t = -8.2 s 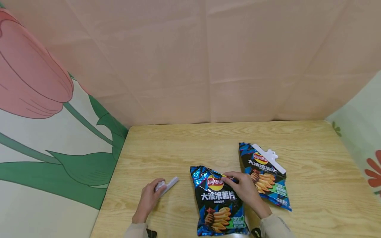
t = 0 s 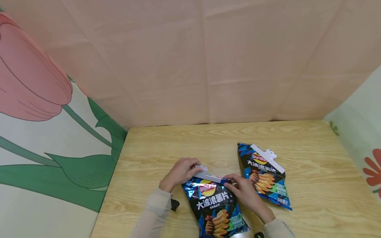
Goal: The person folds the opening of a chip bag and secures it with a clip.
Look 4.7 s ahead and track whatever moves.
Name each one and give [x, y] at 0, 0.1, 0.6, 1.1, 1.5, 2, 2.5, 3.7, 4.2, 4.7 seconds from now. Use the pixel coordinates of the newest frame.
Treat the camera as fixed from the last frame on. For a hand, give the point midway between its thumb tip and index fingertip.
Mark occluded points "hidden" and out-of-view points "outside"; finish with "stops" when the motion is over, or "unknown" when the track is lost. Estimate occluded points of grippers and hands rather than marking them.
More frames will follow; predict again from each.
blue and black chip bag: [215, 204] [215, 204] [215, 204] [215, 206] [215, 206] [215, 206] [214, 206] [214, 202] [213, 191] [210, 182]
white bag clip: [204, 175] [205, 175] [207, 176] [210, 177] [212, 178] [213, 177] [213, 178] [214, 174] [213, 164] [210, 155]
left hand: [210, 170] [211, 170] [213, 170] [217, 172] [219, 172] [220, 171] [220, 172] [220, 166] [214, 160] [210, 157]
right hand: [231, 181] [231, 181] [231, 181] [232, 179] [233, 180] [229, 179] [229, 181] [229, 178] [229, 168] [228, 160]

